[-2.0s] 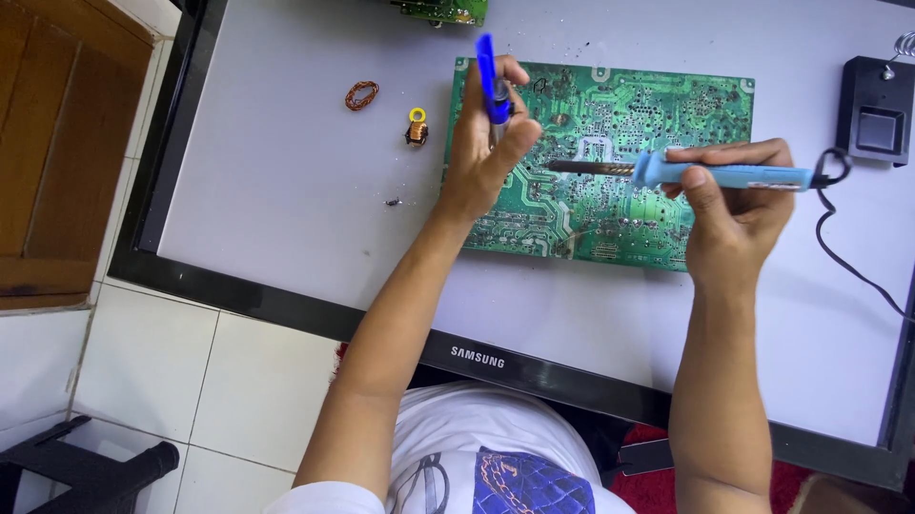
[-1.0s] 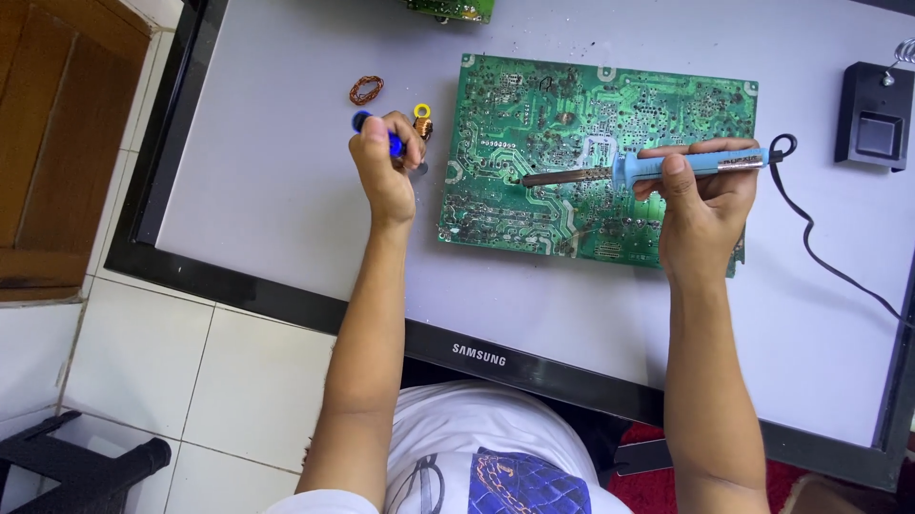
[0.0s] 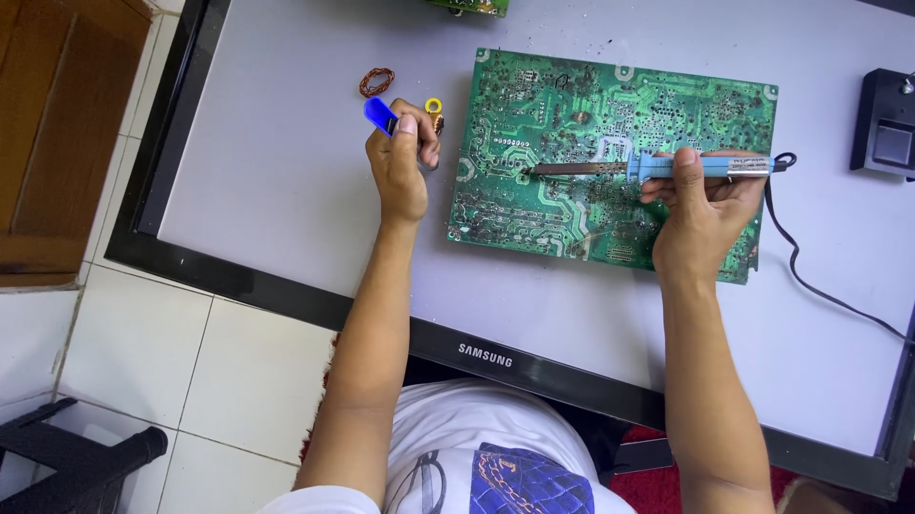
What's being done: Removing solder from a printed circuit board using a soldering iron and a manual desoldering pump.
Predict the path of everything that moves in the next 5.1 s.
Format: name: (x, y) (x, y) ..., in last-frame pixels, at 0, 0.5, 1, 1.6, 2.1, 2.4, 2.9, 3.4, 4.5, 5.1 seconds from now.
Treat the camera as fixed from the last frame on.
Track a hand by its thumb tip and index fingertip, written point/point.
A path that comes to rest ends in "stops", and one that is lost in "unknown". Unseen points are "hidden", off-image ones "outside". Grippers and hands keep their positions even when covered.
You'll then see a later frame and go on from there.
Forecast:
light blue soldering iron: (655, 167) (654, 167) (655, 166) (657, 164) (657, 169) (656, 166) (680, 167) (707, 163) (656, 169) (654, 182)
blue and silver desoldering pump: (397, 131) (399, 134) (399, 135) (408, 139) (433, 120) (463, 118) (505, 116) (430, 114) (414, 135) (400, 140)
left hand: (409, 118)/(429, 141) (411, 122)/(428, 148) (412, 122)/(427, 149) (420, 125)/(432, 146) (450, 108)/(468, 126) (482, 104)/(497, 122) (525, 108)/(536, 126) (472, 91)/(463, 87) (428, 120)/(443, 146) (408, 123)/(427, 152)
right hand: (689, 148)/(712, 163) (688, 151)/(716, 158) (690, 145)/(717, 162) (695, 146)/(717, 158) (694, 152)/(715, 163) (693, 152)/(717, 161) (720, 152)/(742, 164) (752, 150)/(772, 160) (685, 158)/(715, 157) (682, 198)/(712, 180)

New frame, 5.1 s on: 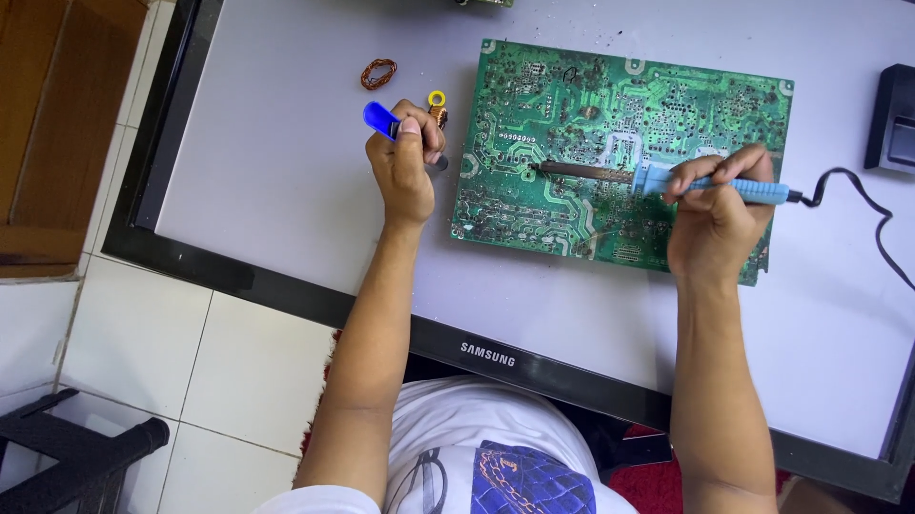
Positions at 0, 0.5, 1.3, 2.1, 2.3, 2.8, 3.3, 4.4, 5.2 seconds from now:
light blue soldering iron: (663, 181) (683, 172) (668, 168) (670, 168) (669, 170) (667, 170) (667, 170) (669, 174) (665, 183)
blue and silver desoldering pump: (403, 136) (403, 138) (400, 137) (356, 132) (375, 150) (368, 128) (414, 131) (424, 113) (454, 115)
left hand: (412, 119)/(431, 148) (411, 121)/(430, 151) (407, 121)/(427, 150) (323, 99)/(345, 121) (337, 109)/(351, 128) (291, 99)/(372, 132) (429, 118)/(453, 131) (414, 85)/(441, 106) (453, 90)/(478, 111)
right hand: (692, 198)/(724, 180) (720, 162)/(745, 162) (710, 143)/(729, 161) (714, 148)/(731, 161) (713, 150)/(733, 160) (710, 150)/(730, 164) (709, 148)/(731, 160) (706, 159)/(734, 165) (689, 171)/(721, 172)

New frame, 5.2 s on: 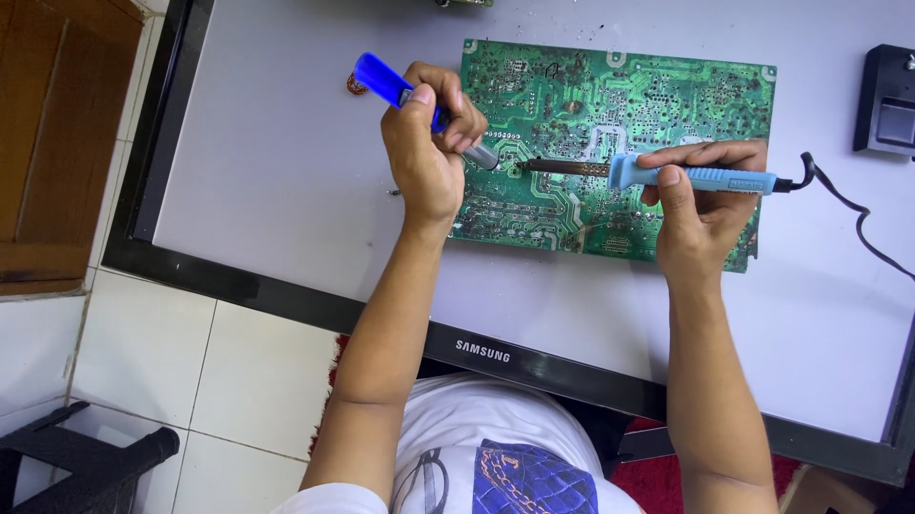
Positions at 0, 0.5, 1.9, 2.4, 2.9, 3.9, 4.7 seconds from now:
light blue soldering iron: (648, 174) (648, 175) (690, 166) (680, 162) (708, 165) (659, 169) (655, 174)
blue and silver desoldering pump: (432, 116) (452, 111) (454, 106) (389, 143) (406, 133) (393, 144) (384, 141)
left hand: (429, 91)/(456, 110) (453, 89)/(478, 109) (498, 89)/(492, 84) (362, 134)/(412, 158) (416, 119)/(439, 125) (402, 130)/(424, 152) (393, 130)/(420, 152)
right hand: (670, 161)/(702, 160) (666, 163)/(699, 161) (728, 149)/(767, 151) (745, 149)/(750, 144) (743, 158)/(772, 149) (685, 167)/(724, 164) (680, 170)/(719, 173)

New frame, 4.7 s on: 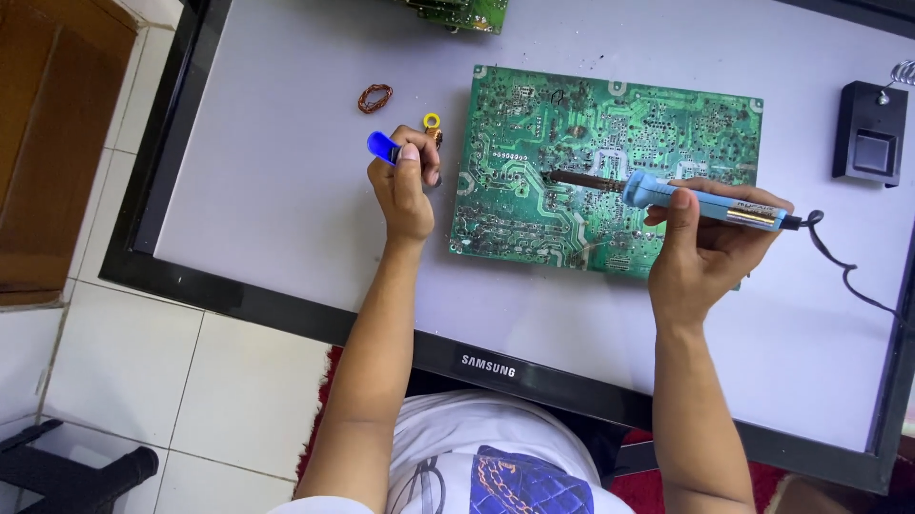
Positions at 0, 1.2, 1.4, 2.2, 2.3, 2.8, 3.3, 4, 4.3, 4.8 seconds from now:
light blue soldering iron: (662, 194) (656, 146) (661, 182) (676, 187) (687, 188) (741, 187) (689, 182) (664, 181) (667, 173) (656, 176)
blue and silver desoldering pump: (400, 157) (409, 156) (394, 144) (511, 109) (516, 111) (544, 116) (416, 144) (429, 142) (417, 145) (419, 151)
left hand: (410, 146)/(434, 168) (417, 144)/(433, 161) (397, 128)/(416, 141) (527, 89)/(541, 109) (533, 92)/(546, 111) (597, 115)/(585, 114) (404, 134)/(441, 145) (438, 128)/(463, 136) (425, 130)/(449, 143) (431, 140)/(449, 158)
right hand: (686, 190)/(723, 194) (673, 118)/(715, 135) (683, 171)/(715, 183) (706, 177)/(729, 191) (716, 179)/(743, 190) (786, 179)/(808, 192) (729, 179)/(746, 182) (694, 176)/(715, 181) (702, 170)/(719, 175) (664, 184)/(699, 168)

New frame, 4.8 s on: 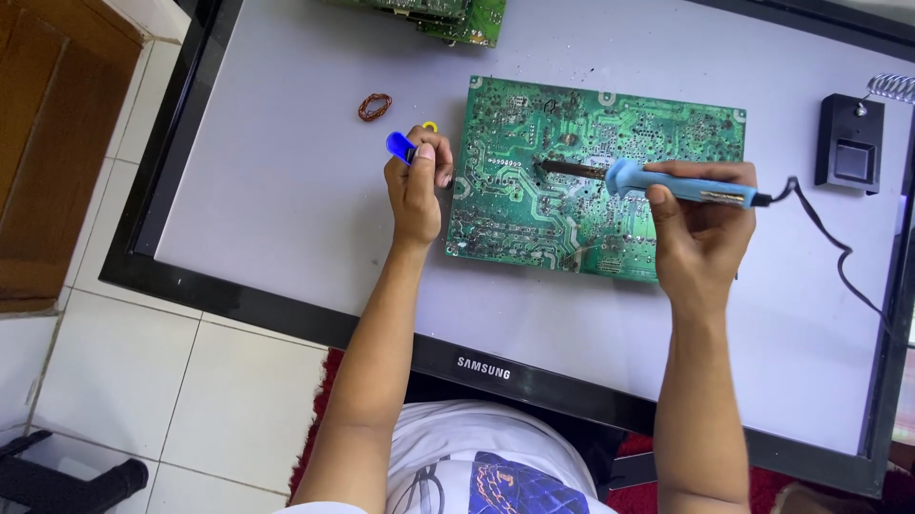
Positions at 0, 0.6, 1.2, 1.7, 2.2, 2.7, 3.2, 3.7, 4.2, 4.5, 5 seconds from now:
light blue soldering iron: (645, 180) (621, 118) (617, 129) (609, 138) (651, 160) (667, 176) (655, 174) (659, 175) (657, 173) (655, 174) (672, 179)
blue and silver desoldering pump: (417, 157) (428, 163) (415, 159) (419, 161) (423, 166) (418, 166) (417, 167) (421, 166) (421, 170) (400, 146) (505, 102)
left hand: (429, 146)/(447, 164) (439, 152)/(456, 171) (426, 148)/(439, 168) (424, 145)/(441, 157) (433, 154)/(444, 166) (426, 154)/(439, 167) (425, 153)/(439, 167) (430, 153)/(442, 169) (432, 158)/(445, 171) (404, 131)/(428, 138) (518, 87)/(532, 100)
right hand: (652, 187)/(684, 172) (607, 114)/(632, 100) (601, 124)/(630, 114) (597, 138)/(619, 130) (667, 150)/(692, 153) (696, 172)/(708, 177) (686, 165)/(696, 174) (690, 169)/(700, 178) (688, 163)/(704, 177) (684, 162)/(697, 174) (703, 175)/(714, 183)

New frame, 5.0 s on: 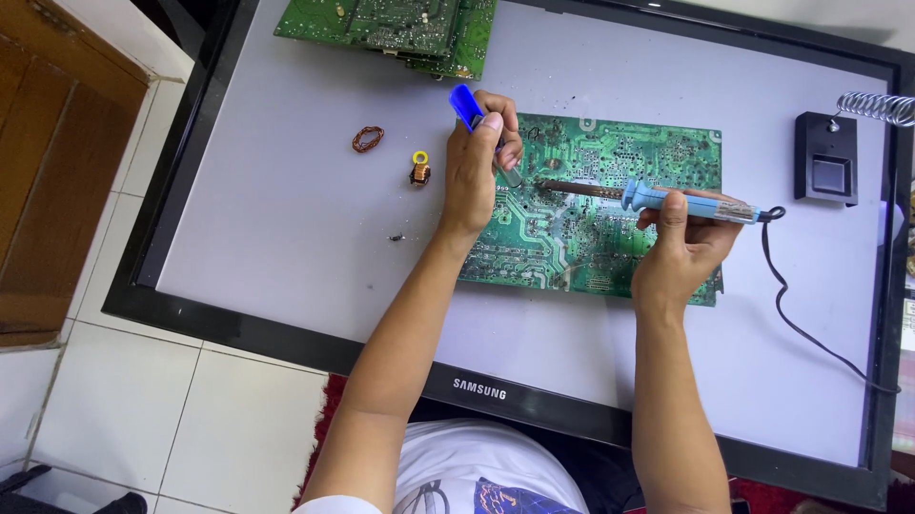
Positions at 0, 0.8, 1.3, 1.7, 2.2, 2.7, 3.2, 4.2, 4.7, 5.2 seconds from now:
light blue soldering iron: (652, 198) (693, 201) (651, 184) (631, 178) (624, 162) (604, 153) (608, 138) (632, 176) stops
blue and silver desoldering pump: (485, 133) (517, 135) (404, 164) (410, 168) (411, 164) (416, 159) (412, 162) stops
left hand: (496, 119)/(510, 130) (551, 137)/(551, 140) (388, 154)/(425, 179) (406, 145)/(441, 180) (420, 151)/(439, 164) (426, 150)/(445, 156) (424, 153)/(441, 162) (425, 152)/(444, 166) stops
right hand: (680, 194)/(692, 201) (722, 196)/(734, 205) (686, 184)/(697, 185) (659, 174)/(673, 172) (633, 155)/(659, 152) (602, 161)/(613, 143) (605, 119)/(638, 134) (656, 165)/(673, 171) (660, 163)/(680, 183) (660, 172)/(681, 177)

